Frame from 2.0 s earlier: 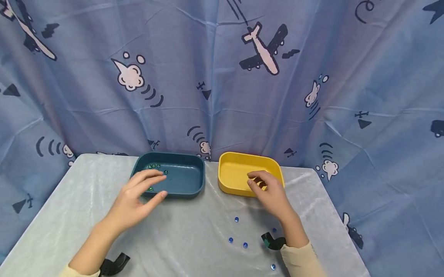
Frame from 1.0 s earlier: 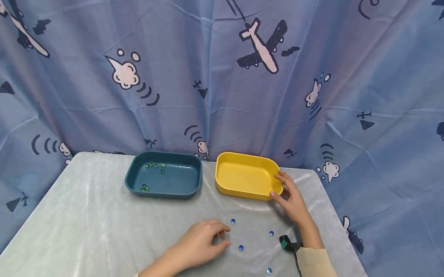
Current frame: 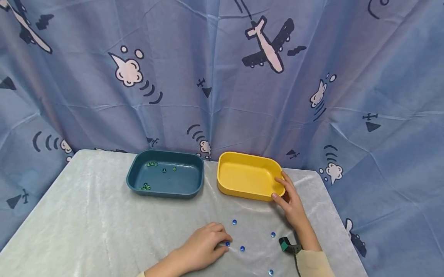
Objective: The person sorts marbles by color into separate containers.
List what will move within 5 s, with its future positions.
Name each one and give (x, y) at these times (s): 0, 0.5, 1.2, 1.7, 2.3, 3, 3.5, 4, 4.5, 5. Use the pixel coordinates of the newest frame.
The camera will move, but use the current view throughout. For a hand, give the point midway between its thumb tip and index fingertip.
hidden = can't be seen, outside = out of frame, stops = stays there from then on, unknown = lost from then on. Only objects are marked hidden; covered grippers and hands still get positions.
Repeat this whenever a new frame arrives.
blue glass marble: (228, 244) (228, 244) (237, 235) (245, 205) (249, 179) (264, 175) stops
left hand: (239, 245) (239, 245) (246, 235) (253, 206) (255, 180) (250, 169) (248, 170) (248, 179) (254, 206) (250, 223)

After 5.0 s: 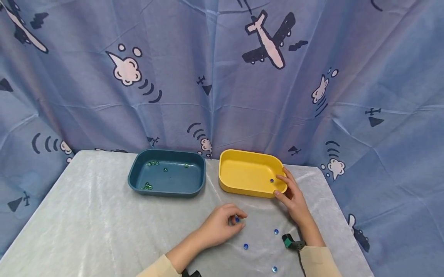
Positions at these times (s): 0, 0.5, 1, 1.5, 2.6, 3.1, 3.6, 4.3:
blue glass marble: (237, 219) (237, 219) (238, 222) (238, 222) (244, 205) (242, 184) (242, 171) hidden
left hand: (253, 221) (249, 221) (248, 222) (248, 223) (252, 206) (249, 186) (249, 172) (248, 165)

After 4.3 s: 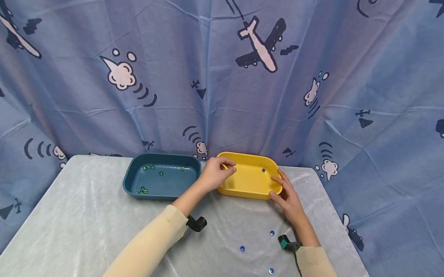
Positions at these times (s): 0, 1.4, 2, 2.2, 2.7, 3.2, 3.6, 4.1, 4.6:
left hand: (243, 167) (258, 191) (273, 232) (273, 243) (262, 248) (256, 250) stops

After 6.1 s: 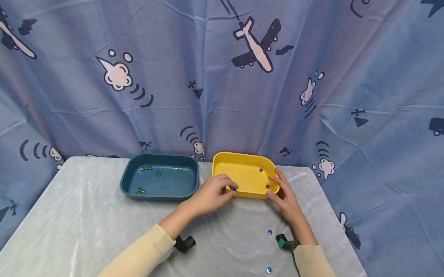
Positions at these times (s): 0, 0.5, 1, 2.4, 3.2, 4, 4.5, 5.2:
blue glass marble: (234, 190) (232, 178) (232, 173) hidden hidden hidden hidden hidden
left hand: (244, 191) (241, 179) (242, 175) (253, 190) (283, 232) (281, 235) stops

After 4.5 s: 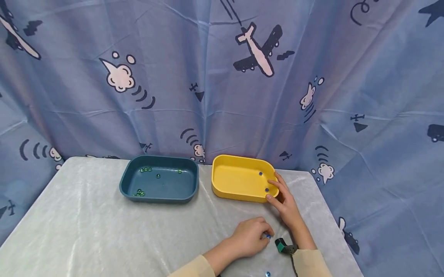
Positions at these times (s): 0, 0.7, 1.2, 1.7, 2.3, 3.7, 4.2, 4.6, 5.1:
blue glass marble: (268, 236) (268, 236) (269, 233) (267, 223) (259, 202) (236, 175) (253, 194) stops
left hand: (278, 238) (278, 238) (279, 235) (277, 224) (268, 202) (244, 177) (244, 177) (246, 178) (253, 187)

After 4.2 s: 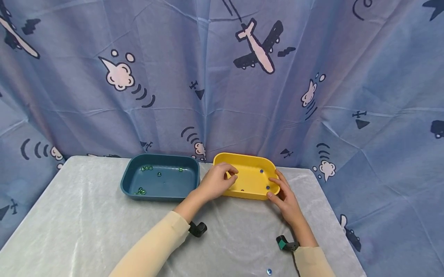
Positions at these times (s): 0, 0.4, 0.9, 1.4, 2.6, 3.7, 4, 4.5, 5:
left hand: (245, 175) (247, 176) (253, 185) (268, 211) (286, 269) (278, 275) (278, 275) (282, 274) (284, 265)

